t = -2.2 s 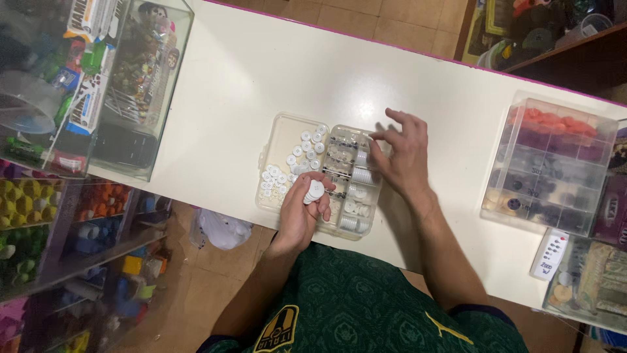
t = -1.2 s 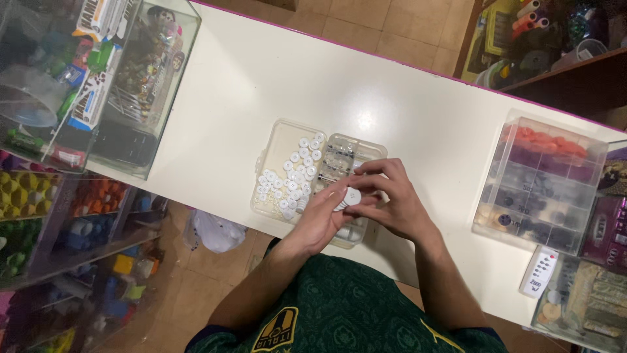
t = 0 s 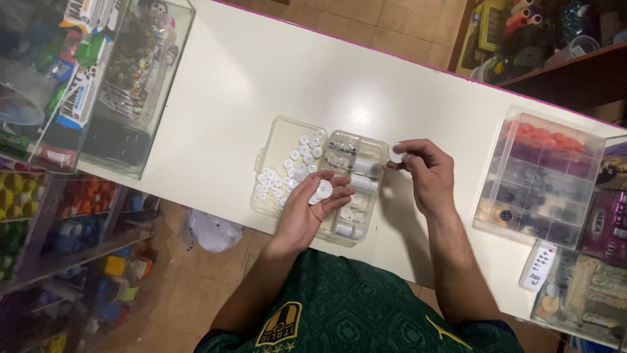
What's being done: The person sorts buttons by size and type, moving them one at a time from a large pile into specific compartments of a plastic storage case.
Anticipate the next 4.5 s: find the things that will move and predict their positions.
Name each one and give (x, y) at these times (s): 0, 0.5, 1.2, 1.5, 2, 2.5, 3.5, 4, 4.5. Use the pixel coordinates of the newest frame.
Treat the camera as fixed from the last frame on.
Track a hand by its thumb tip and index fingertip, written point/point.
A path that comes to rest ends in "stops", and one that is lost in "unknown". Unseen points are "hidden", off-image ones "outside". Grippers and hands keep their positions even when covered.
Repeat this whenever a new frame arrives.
stack of large white buttons: (320, 191) (309, 184) (312, 184) (330, 195) (335, 194) (327, 196) (336, 199) (320, 197) (329, 189)
large white button: (396, 155) (381, 146) hidden hidden hidden hidden hidden hidden hidden
left hand: (316, 179)/(330, 174) (303, 175)/(311, 167) (308, 176)/(317, 167) (338, 183)/(349, 173) (336, 183)/(349, 178) (334, 184)/(339, 184) (348, 195)/(360, 187) (326, 190)/(336, 184) (332, 188)/(346, 182)
right hand: (403, 155)/(396, 150) (385, 147)/(382, 138) (381, 149)/(374, 145) (340, 203)/(341, 185) (381, 169)/(378, 161) (373, 149)/(371, 144) (354, 217)/(353, 208) (394, 151)/(396, 142) (370, 145)/(371, 140)

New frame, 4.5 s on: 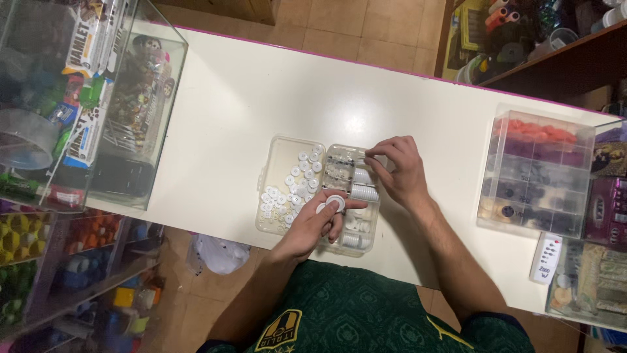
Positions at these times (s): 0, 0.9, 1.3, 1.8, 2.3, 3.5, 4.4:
stack of large white buttons: (332, 204) (341, 217) (335, 224) (328, 217) (331, 215) (336, 207) hidden
large white button: hidden (365, 228) (382, 169) (365, 155) (365, 156) hidden hidden
left hand: (335, 202)/(348, 195) (368, 222)/(359, 226) (345, 212)/(360, 208) (334, 211)/(348, 196) (336, 212)/(350, 202) (333, 190)/(351, 179) (266, 197)/(286, 187)
right hand: (368, 157)/(369, 152) (371, 234)/(360, 220) (383, 171)/(384, 167) (370, 155)/(368, 151) (369, 158)/(369, 154) (380, 160)/(380, 157) (378, 149)/(369, 147)

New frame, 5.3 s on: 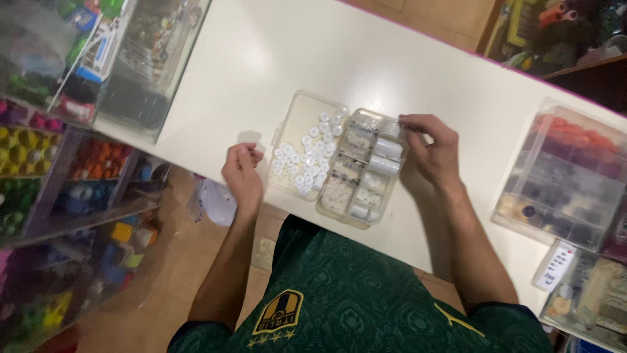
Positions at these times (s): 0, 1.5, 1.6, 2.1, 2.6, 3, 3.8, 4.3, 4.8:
handful of small white buttons: hidden hidden hidden hidden (289, 144) (291, 135) (305, 133) stops
left hand: (242, 148)/(255, 148) (265, 151)/(266, 149) (267, 152)/(267, 150) (266, 150)/(270, 148) (284, 154)/(283, 131) (289, 135)/(292, 130) (301, 139)/(306, 131) (300, 136)/(305, 130) (301, 141)/(304, 135)
right hand: (409, 129)/(401, 119) (315, 133)/(316, 136) (312, 139)/(316, 138) (312, 151)/(314, 145) (286, 149)/(286, 141) (286, 142)/(286, 134) (300, 133)/(302, 125) (305, 133)/(302, 127) (303, 133)/(298, 134)

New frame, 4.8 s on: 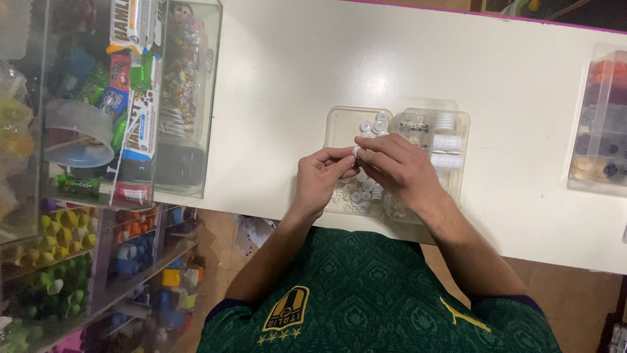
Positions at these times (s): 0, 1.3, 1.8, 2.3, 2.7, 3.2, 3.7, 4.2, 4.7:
handful of small white buttons: (357, 152) (396, 145) (327, 192) (337, 175) (324, 175) (325, 172) (323, 163) (332, 164) (330, 162)
left hand: (353, 159)/(352, 151) (345, 161)/(345, 155) (317, 146)/(350, 145) (323, 147)/(351, 143) (311, 150)/(334, 142) (306, 147)/(335, 132) (306, 138)/(333, 123) (322, 141)/(345, 130) (319, 137)/(341, 128)
right hand: (363, 153)/(360, 157) (391, 151)/(396, 145) (326, 196)/(327, 190) (337, 175)/(338, 164) (372, 142)/(370, 126) (369, 140)/(367, 128) (355, 163)/(356, 157) (331, 173)/(333, 165) (337, 175)/(335, 166)

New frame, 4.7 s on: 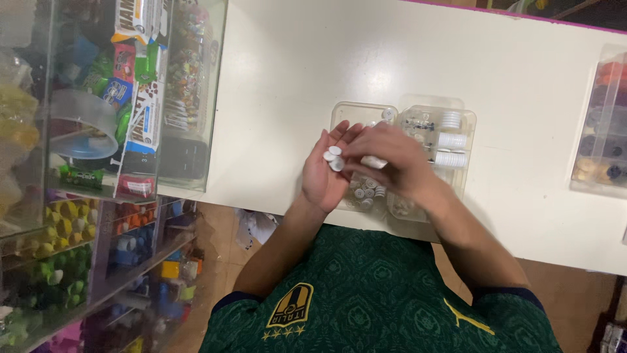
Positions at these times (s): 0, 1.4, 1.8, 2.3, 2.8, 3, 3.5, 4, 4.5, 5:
handful of small white buttons: (334, 158) (338, 164) (333, 162) (329, 163) (335, 160) (324, 158) (326, 161) (335, 159) (327, 161) (314, 161)
left hand: (323, 132)/(346, 123) (326, 133)/(349, 131) (320, 133)/(339, 130) (318, 134)/(335, 136) (322, 132)/(339, 128) (310, 130)/(328, 127) (314, 132)/(331, 132) (320, 132)/(341, 128) (311, 132)/(329, 129) (300, 131)/(316, 136)
right hand: (342, 171)/(341, 162) (353, 165)/(363, 155) (391, 141)/(392, 116) (385, 144)/(385, 128) (380, 124)/(384, 115) (392, 147)/(392, 142) (374, 164)/(378, 151) (336, 168)/(336, 167) (374, 140)/(373, 134) (375, 137)/(378, 125)

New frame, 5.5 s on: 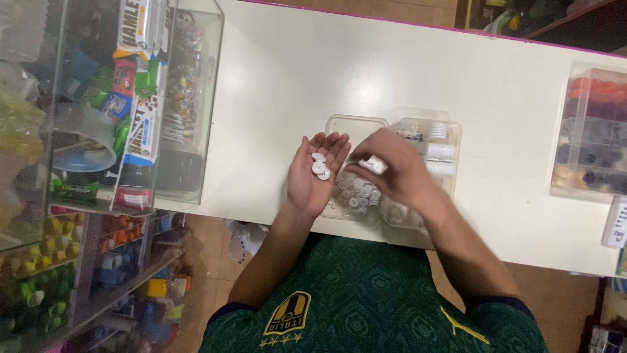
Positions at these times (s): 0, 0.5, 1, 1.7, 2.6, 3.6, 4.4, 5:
handful of small white buttons: (320, 166) (328, 168) (327, 171) (329, 169) (339, 170) (340, 170) (348, 182) (337, 168)
left hand: (305, 136)/(323, 137) (318, 143)/(334, 143) (310, 144)/(339, 137) (311, 143)/(341, 138) (326, 143)/(351, 137) (325, 140)/(355, 137) (333, 144)/(367, 144) (323, 145)/(340, 144)
right hand: (346, 170)/(347, 161) (385, 133)/(390, 128) (385, 157)/(385, 131) (377, 156)/(380, 147) (340, 169)/(342, 168) (339, 169)/(346, 166) (344, 179)/(339, 167) (343, 190)/(343, 184)

